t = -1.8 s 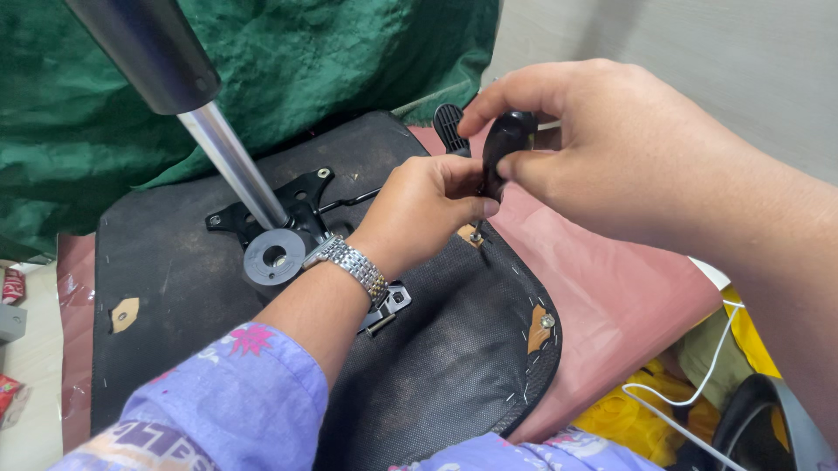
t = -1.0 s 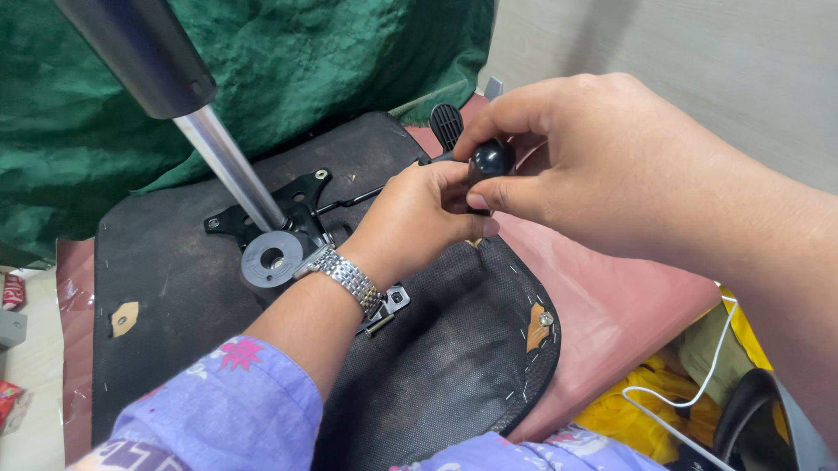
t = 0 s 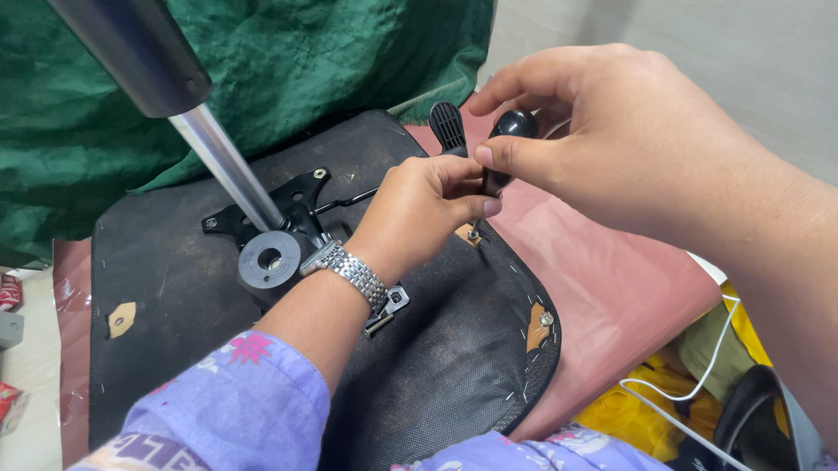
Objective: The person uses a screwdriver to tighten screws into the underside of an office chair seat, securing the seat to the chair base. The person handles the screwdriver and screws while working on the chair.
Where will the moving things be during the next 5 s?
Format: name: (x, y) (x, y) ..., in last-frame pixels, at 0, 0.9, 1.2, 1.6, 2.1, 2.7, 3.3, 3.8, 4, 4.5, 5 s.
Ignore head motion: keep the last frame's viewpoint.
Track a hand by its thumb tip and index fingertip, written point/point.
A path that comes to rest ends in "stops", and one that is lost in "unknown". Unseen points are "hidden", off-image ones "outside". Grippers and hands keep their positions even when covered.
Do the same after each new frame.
black-handled screwdriver: (496, 175) (488, 172) (489, 176) (492, 179) (483, 175) (484, 167) (488, 170) (496, 150) (488, 166) (493, 168) (493, 172)
left hand: (488, 209)/(495, 183) (491, 214)/(501, 189) (489, 219)/(502, 188) (495, 218)/(494, 192) (497, 219)/(489, 199) (494, 215)/(500, 188) (490, 220)/(501, 191) (504, 203)/(496, 188) (501, 213)/(501, 192) (508, 211)/(509, 184) (506, 213)/(505, 197)
right hand: (506, 154)/(497, 113) (501, 165)/(469, 128) (513, 171)/(492, 149) (502, 150)/(511, 125) (503, 168)/(495, 124) (500, 157)/(464, 106) (497, 172)/(461, 120) (496, 166)/(496, 106) (498, 168)/(470, 112) (507, 169)/(479, 124) (510, 167)/(479, 138)

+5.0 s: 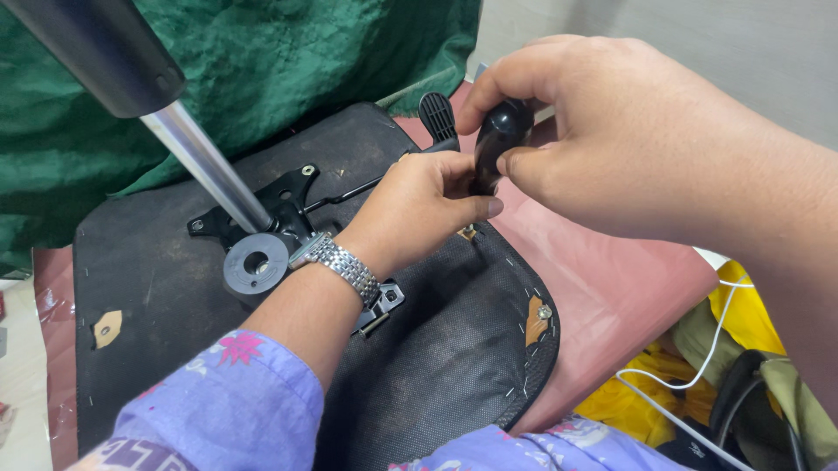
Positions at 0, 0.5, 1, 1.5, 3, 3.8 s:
black-handled screwdriver: (487, 165) (479, 180) (483, 184) (485, 179) (504, 157) (482, 185)
left hand: (502, 207)/(500, 191) (499, 226)/(499, 204) (496, 228)/(497, 202) (496, 229)/(506, 202) (493, 216)/(505, 179) (497, 222)/(496, 204)
right hand: (505, 160)/(473, 131) (482, 198)/(450, 162) (488, 202)/(449, 170) (485, 199)/(480, 162) (518, 179)/(510, 145) (482, 215)/(446, 164)

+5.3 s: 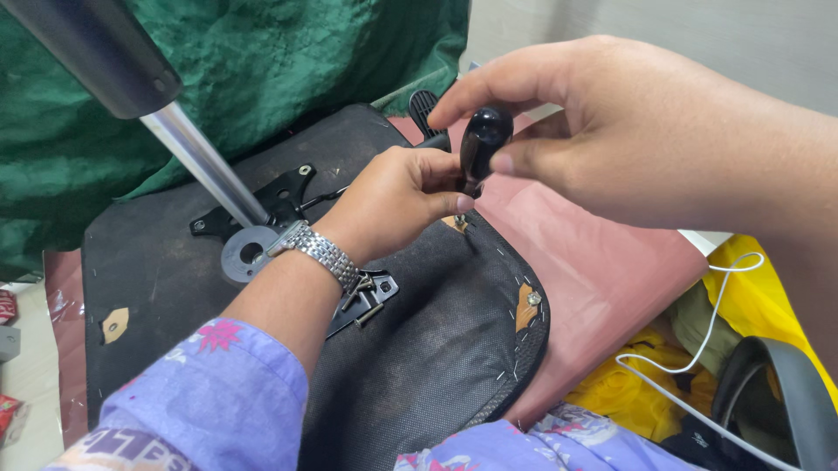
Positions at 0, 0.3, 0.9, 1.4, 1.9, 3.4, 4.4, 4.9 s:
black-handled screwdriver: (475, 162) (468, 168) (477, 169) (474, 164) (468, 181) (471, 171) (489, 165) (494, 148)
left hand: (472, 207)/(486, 187) (473, 213)/(486, 180) (473, 213)/(486, 180) (477, 202)/(491, 174) (481, 222)/(486, 197) (482, 216)/(487, 188) (478, 210)/(476, 175) (431, 181)/(435, 171)
right hand: (499, 160)/(439, 134) (475, 181)/(428, 139) (501, 178)/(459, 161) (500, 169)/(444, 135) (483, 210)/(430, 176) (480, 188)/(446, 154) (500, 186)/(468, 149) (523, 139)/(518, 104)

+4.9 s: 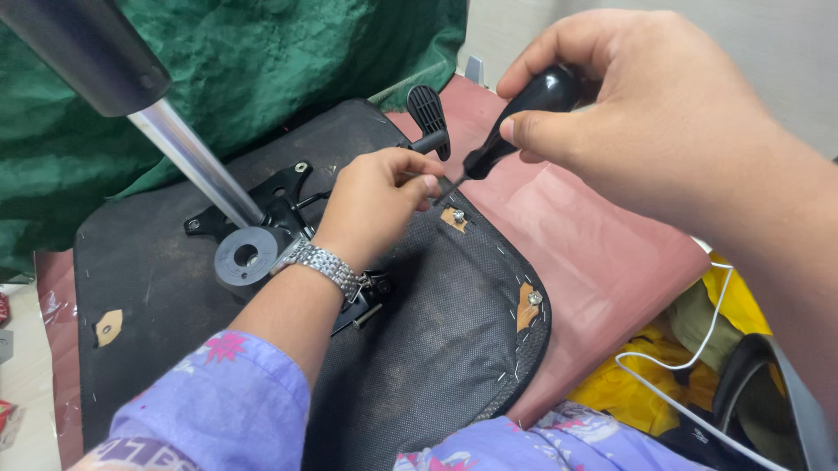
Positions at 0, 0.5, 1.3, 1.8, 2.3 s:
black-handled screwdriver: (495, 147) (455, 265) (393, 316) stops
silver screw: (458, 216) (458, 216) (449, 225) (449, 227) (449, 232)
left hand: (430, 179)/(434, 169) (434, 229)/(423, 209) (420, 275)/(393, 251) (408, 291)/(391, 259) (433, 320)/(396, 274)
right hand: (524, 137)/(519, 102) (450, 293)/(465, 259) (450, 229)/(445, 221) (450, 232)/(437, 216) (443, 238)/(429, 227)

